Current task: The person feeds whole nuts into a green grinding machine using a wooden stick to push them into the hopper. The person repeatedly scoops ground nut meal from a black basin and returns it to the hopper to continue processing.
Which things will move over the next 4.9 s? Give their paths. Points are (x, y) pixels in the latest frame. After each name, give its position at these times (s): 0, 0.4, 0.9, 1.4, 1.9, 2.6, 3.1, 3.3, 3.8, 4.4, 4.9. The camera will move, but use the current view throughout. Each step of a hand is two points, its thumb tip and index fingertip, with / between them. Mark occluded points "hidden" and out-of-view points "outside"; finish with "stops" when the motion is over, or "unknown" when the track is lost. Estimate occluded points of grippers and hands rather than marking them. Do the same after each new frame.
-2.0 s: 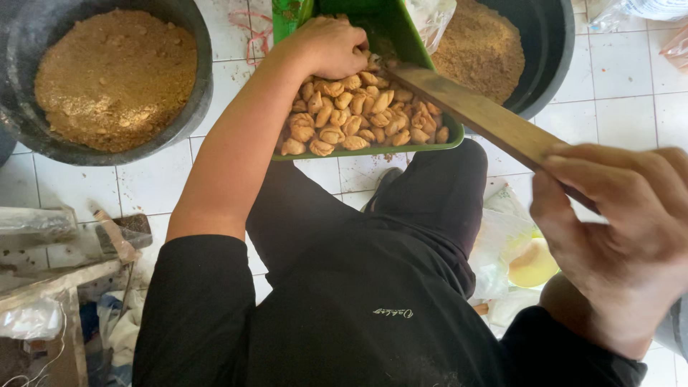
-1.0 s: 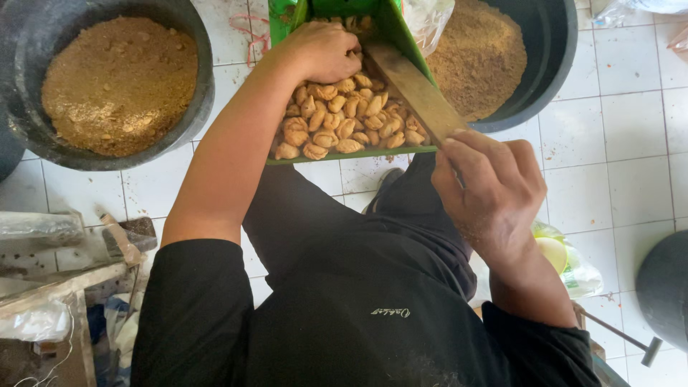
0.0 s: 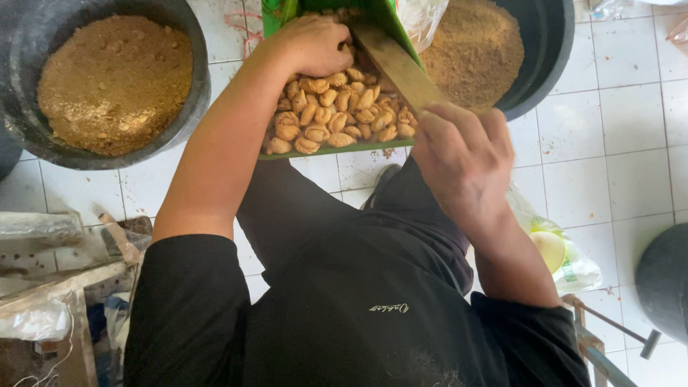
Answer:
flat wooden stick: (400, 72) (392, 66) (503, 122) (456, 115) (410, 82) (401, 82) (397, 74) (402, 78) (405, 84) (394, 68) (453, 121)
left hand: (345, 58)/(340, 50) (346, 58)/(342, 47) (345, 59)/(345, 52) (343, 58)/(344, 50) (346, 55)/(340, 44) (347, 59)/(338, 33) (344, 56)/(339, 32) (345, 57)/(339, 34) (350, 60)/(339, 36) stops
right hand: (424, 128)/(425, 120) (416, 131)/(417, 119) (555, 173)/(579, 162) (484, 146)/(504, 146) (436, 137)/(445, 135) (425, 142)/(428, 137) (422, 144)/(421, 132) (428, 148)/(430, 135) (421, 140)/(426, 129) (412, 138)/(414, 124) (491, 174)/(505, 176)

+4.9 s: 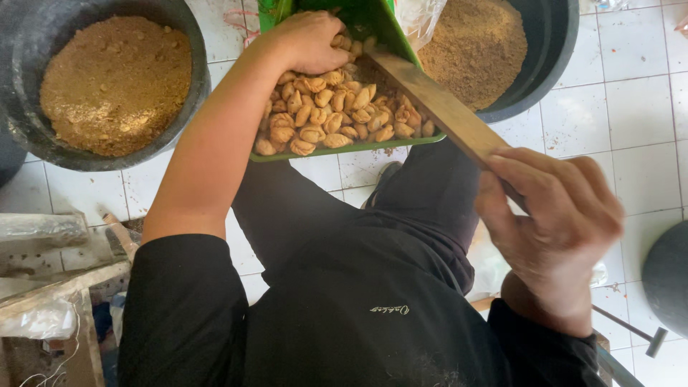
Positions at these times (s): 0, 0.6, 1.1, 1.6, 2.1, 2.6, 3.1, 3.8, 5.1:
flat wooden stick: (446, 113) (460, 122) (423, 109) (404, 81) (403, 80) (390, 57) (411, 80) (436, 108) (417, 74)
left hand: (349, 58)/(336, 37) (343, 59)/(359, 47) (342, 61)/(350, 53) (342, 53)/(350, 47) (337, 58)/(346, 56) (336, 57)/(347, 56) (337, 60)/(348, 51) (335, 57)/(326, 46) (330, 63)/(334, 43)
right hand: (485, 165)/(498, 167) (508, 183)/(525, 186) (450, 174)/(453, 167) (428, 142)/(428, 131) (422, 137)/(425, 124) (409, 126)/(408, 113) (437, 138)/(440, 127) (462, 180)/(468, 166) (432, 136)/(436, 122)

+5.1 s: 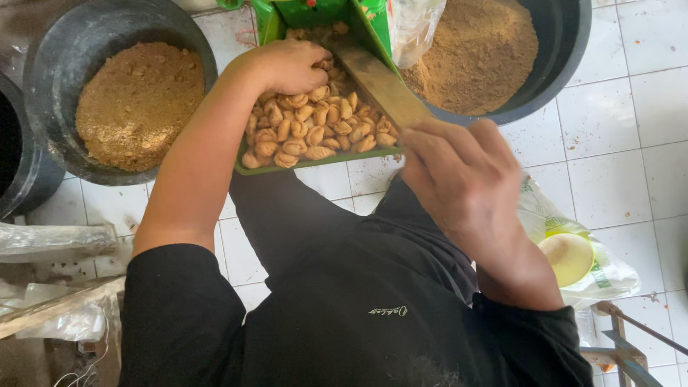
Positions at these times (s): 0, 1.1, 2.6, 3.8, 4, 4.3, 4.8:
flat wooden stick: (385, 88) (448, 126) (375, 83) (376, 95) (359, 78) (401, 109) (404, 118)
left hand: (322, 76)/(328, 56) (324, 77)/(332, 63) (326, 74)/(325, 65) (330, 74)/(330, 60) (329, 72)/(324, 60) (327, 75)/(335, 64) (322, 77)/(315, 45)
right hand: (406, 147)/(405, 134) (498, 177)/(510, 167) (399, 142)/(397, 131) (394, 136)/(393, 124) (392, 139)/(387, 126) (443, 169)/(446, 161) (447, 169)/(450, 163)

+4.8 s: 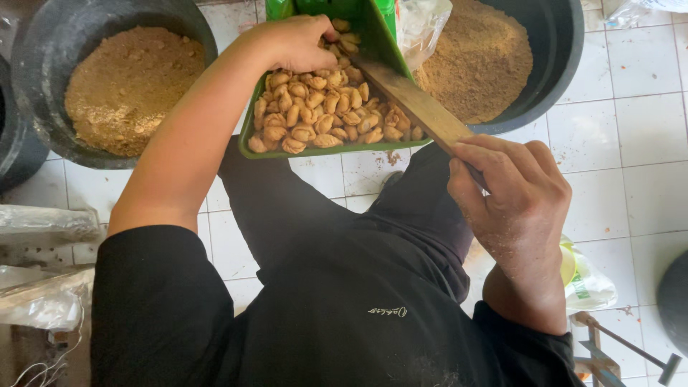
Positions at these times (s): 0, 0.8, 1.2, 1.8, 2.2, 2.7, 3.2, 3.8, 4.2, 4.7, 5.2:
flat wooden stick: (418, 105) (418, 105) (389, 64) (403, 75) (416, 94) (404, 69) (423, 106) (423, 96) (398, 76) (383, 55) (409, 89)
left hand: (331, 66)/(325, 35) (343, 55)/(325, 37) (333, 58)/(318, 34) (332, 58)/(328, 18) (332, 55)/(327, 32) (331, 53)/(328, 31) (334, 58)/(333, 29) (334, 69)/(343, 52) (331, 70)/(343, 55) (336, 71)/(341, 60) (335, 74)/(345, 56)
right hand: (456, 158)/(461, 152) (457, 164)/(461, 155) (418, 127)/(418, 115) (430, 137)/(434, 125) (456, 158)/(460, 144) (443, 142)/(450, 127) (459, 167)/(469, 150) (458, 161)/(465, 145) (415, 124)/(416, 114) (408, 115)/(407, 100) (442, 145)/(444, 129)

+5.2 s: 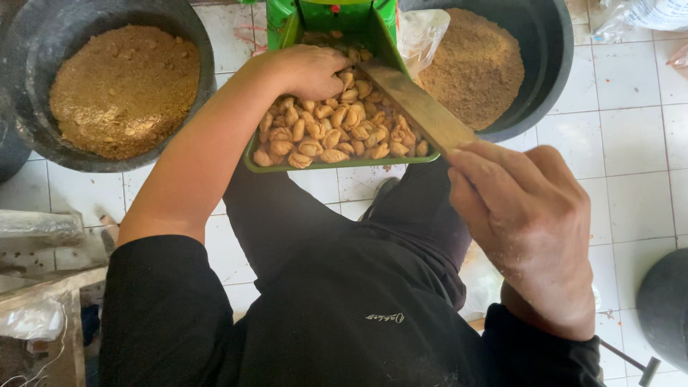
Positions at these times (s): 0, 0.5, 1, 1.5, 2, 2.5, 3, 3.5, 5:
flat wooden stick: (419, 108) (406, 98) (397, 83) (404, 98) (399, 87) (382, 74) (436, 113) (410, 103) (398, 91)
left hand: (337, 84)/(346, 65) (333, 72)/(326, 77) (338, 68)/(330, 72) (340, 69)/(334, 71) (336, 69)/(334, 67) (335, 68)/(329, 67) (336, 65)/(347, 53) (334, 70)/(352, 64) (334, 72)/(347, 63)
right hand: (451, 163)/(453, 148) (445, 165)/(446, 152) (421, 143)/(421, 131) (423, 151)/(424, 139) (419, 142)/(421, 132) (412, 137)/(408, 123) (477, 174)/(488, 165) (439, 162)/(446, 148) (416, 157)/(417, 139)

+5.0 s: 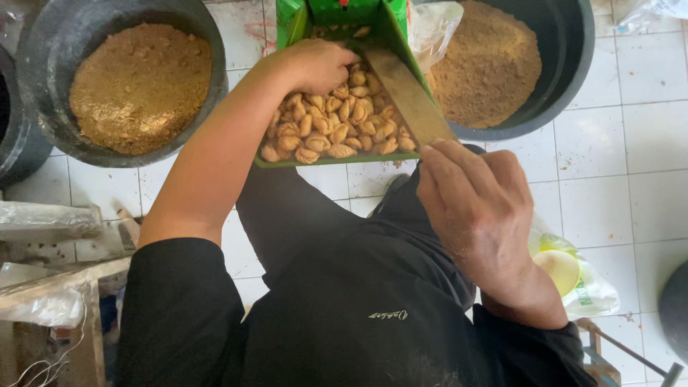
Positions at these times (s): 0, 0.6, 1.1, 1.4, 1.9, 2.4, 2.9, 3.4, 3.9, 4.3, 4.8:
flat wooden stick: (406, 95) (396, 82) (525, 102) (515, 111) (398, 61) (482, 112) (477, 142) (438, 115) (427, 104) (391, 74) (409, 89)
left hand: (342, 73)/(355, 63) (344, 74)/(347, 71) (344, 74)/(359, 66) (341, 79)/(353, 70) (345, 87)/(343, 73) (351, 89)/(357, 63) (360, 79)/(373, 60) (360, 85)/(375, 74) (360, 87)/(372, 76) (360, 89)/(368, 78) (359, 90)/(374, 79)
right hand: (424, 161)/(425, 144) (420, 139)/(420, 117) (642, 198)/(631, 191) (617, 184)/(615, 177) (432, 124)/(433, 104) (543, 167)/(558, 152) (523, 193)/(549, 174) (471, 155)/(489, 146) (469, 166)/(483, 145) (424, 139)/(423, 130) (453, 158)/(458, 147)

